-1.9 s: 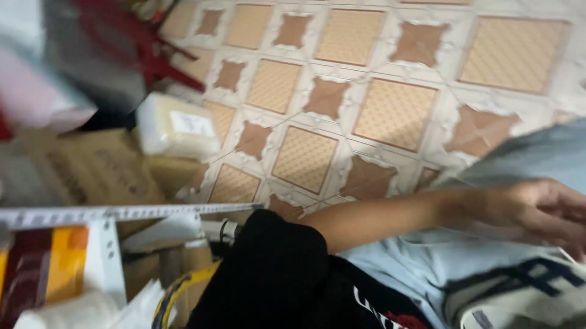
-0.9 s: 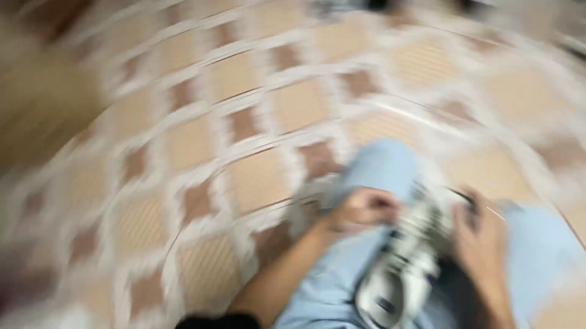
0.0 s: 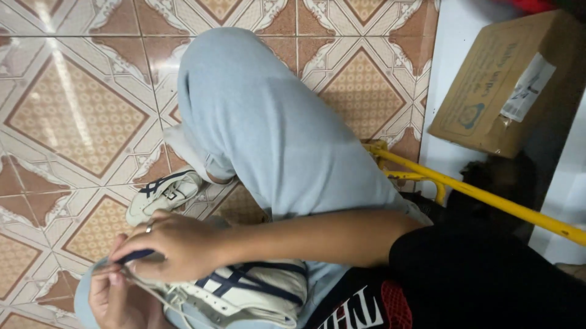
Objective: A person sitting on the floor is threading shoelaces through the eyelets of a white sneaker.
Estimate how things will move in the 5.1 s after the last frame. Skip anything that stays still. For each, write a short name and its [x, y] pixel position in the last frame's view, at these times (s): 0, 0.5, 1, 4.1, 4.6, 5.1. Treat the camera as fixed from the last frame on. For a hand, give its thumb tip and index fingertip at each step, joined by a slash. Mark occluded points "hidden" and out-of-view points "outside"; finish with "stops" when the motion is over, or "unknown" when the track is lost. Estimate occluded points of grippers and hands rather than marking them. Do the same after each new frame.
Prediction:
white sneaker with navy stripes: [224, 285] [196, 267] [157, 233] [206, 141] [210, 145] [205, 141]
white shoelace: [171, 299] [147, 266] [107, 213] [167, 108] [168, 113] [161, 106]
left hand: [117, 275]/[118, 269] [96, 230]/[97, 228] [63, 165]/[78, 148] [161, 33]/[163, 31] [155, 36]/[157, 37] [140, 29]/[145, 25]
right hand: [138, 269]/[116, 262] [141, 217]/[136, 207] [130, 187]/[125, 168] unknown

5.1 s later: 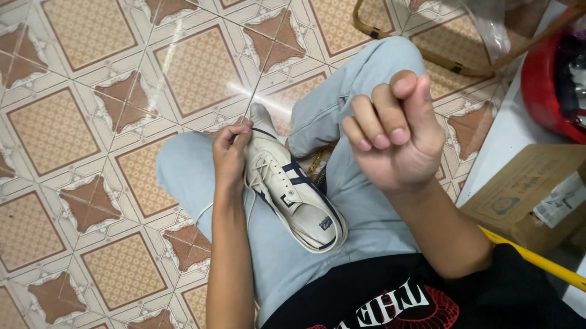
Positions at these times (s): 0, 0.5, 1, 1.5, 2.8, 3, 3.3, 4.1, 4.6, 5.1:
white sneaker with navy stripes: [288, 190] [288, 191] [290, 191] [290, 191] [288, 196] [287, 196] [287, 195] [281, 230] stops
white shoelace: [259, 174] [258, 173] [259, 175] [258, 173] [261, 177] [260, 180] [257, 182] [245, 236] [245, 240] [242, 235]
left hand: [248, 133]/[250, 130] [246, 132]/[248, 130] [246, 133]/[249, 131] [245, 134]/[247, 131] [245, 139]/[250, 133] [242, 139]/[247, 135] [235, 146]/[237, 143] [210, 219]/[211, 216] [204, 229]/[204, 223] [205, 223]/[207, 219]
right hand: [424, 83]/[403, 92] [400, 118]/[376, 79] [375, 127]/[370, 65] [378, 85]/[357, 75] [328, 1]/[322, 10] [328, 4]/[319, 6] [306, 11]/[309, 9] [262, 21]/[251, 28] [238, 101]/[239, 94] [285, 46]/[262, 24]

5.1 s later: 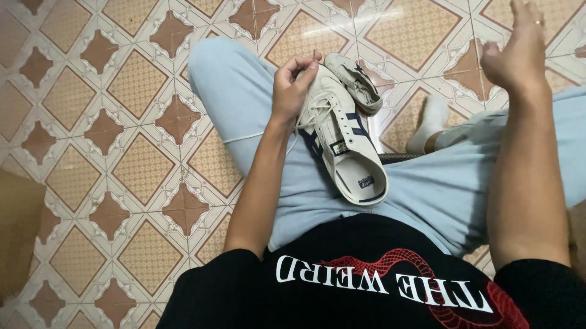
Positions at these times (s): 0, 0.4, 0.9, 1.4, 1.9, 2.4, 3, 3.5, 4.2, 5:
white shoelace: [318, 110] [318, 113] [317, 112] [318, 110] [317, 108] [316, 107] [317, 106] [321, 105] [339, 104] [337, 107]
left hand: [316, 69]/[319, 69] [317, 70]/[320, 69] [315, 70]/[318, 69] [317, 69]/[319, 69] [317, 68]/[319, 68] [314, 65]/[316, 68] [316, 67]/[318, 69] [321, 77]/[322, 77] [333, 113]/[330, 114] [334, 118]/[329, 124]
right hand: [497, 45]/[509, 13] [473, 54]/[473, 46] [475, 40]/[475, 46] [445, 81]/[460, 53] [388, 81]/[382, 86] [372, 113]/[370, 111] [344, 120]/[344, 86] [352, 120]/[347, 104] [361, 115]/[359, 119] [363, 116]/[359, 119]

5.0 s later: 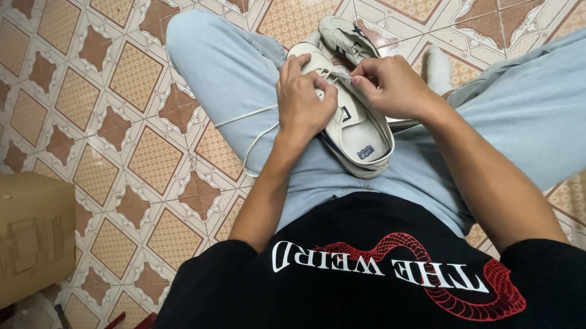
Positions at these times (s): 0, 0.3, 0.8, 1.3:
white sneaker with navy stripes: [346, 114] [346, 114] [344, 113] [347, 95]
white shoelace: [331, 76] [332, 75] [337, 76] [343, 54]
left hand: [330, 89]/[325, 96] [330, 88]/[326, 96] [335, 84]/[333, 85] [346, 70]/[346, 68]
right hand: [360, 83]/[357, 86] [359, 83]/[356, 85] [354, 87]/[352, 86] [353, 64]/[352, 63]

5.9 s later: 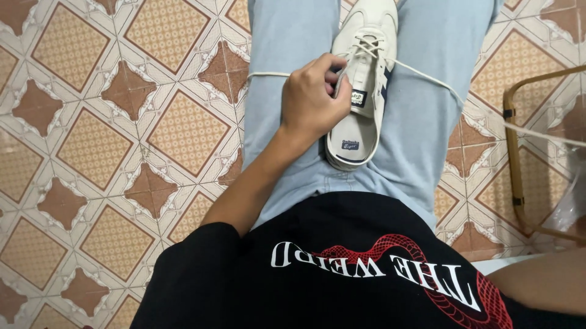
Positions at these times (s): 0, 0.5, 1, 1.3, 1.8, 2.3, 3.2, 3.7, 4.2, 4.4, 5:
white sneaker with navy stripes: [363, 82] [361, 83] [359, 84] [361, 83] [360, 84] [365, 83] [378, 85] stops
white shoelace: hidden [364, 45] [356, 51] [353, 52] [351, 55] [347, 58] [374, 67] [380, 55] [380, 51] [378, 55] [372, 57]
left hand: [342, 81]/[343, 66] [337, 77]/[344, 61] [338, 76]/[346, 60] [339, 64]/[346, 58] [336, 58]/[337, 59] [250, 41]/[263, 44] [169, 58]/[171, 66] [345, 58]/[333, 57] [346, 51]/[338, 62] [323, 45]/[319, 62] [223, 44]/[234, 62]

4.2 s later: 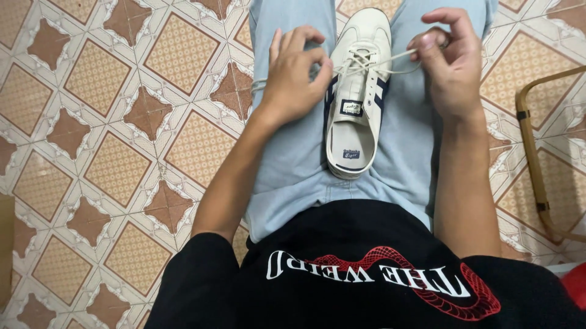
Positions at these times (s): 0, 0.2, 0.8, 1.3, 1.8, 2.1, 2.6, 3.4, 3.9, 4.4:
white sneaker with navy stripes: [356, 94] [356, 94] [361, 94] [368, 96] [367, 98] [367, 97] [367, 97] [369, 102] [367, 103] [373, 104]
white shoelace: [361, 63] [357, 67] [347, 71] [351, 72] [364, 69] [363, 69] [364, 69] [372, 71] [369, 74] [382, 73]
left hand: [328, 66]/[323, 76] [304, 63]/[303, 78] [210, 72]/[221, 86] [220, 119]/[223, 125] [327, 64]/[331, 60] [344, 71]/[341, 66] [338, 74]/[334, 70] [349, 63]/[350, 60] [351, 68]/[330, 84] [354, 82]/[345, 86]
right hand: [415, 42]/[424, 20] [385, 57]/[388, 35] [361, 68]/[354, 51] [361, 88]/[367, 57] [364, 113]/[377, 81] [378, 111]/[383, 79] [384, 111]/[384, 81] [393, 120]/[391, 94] stops

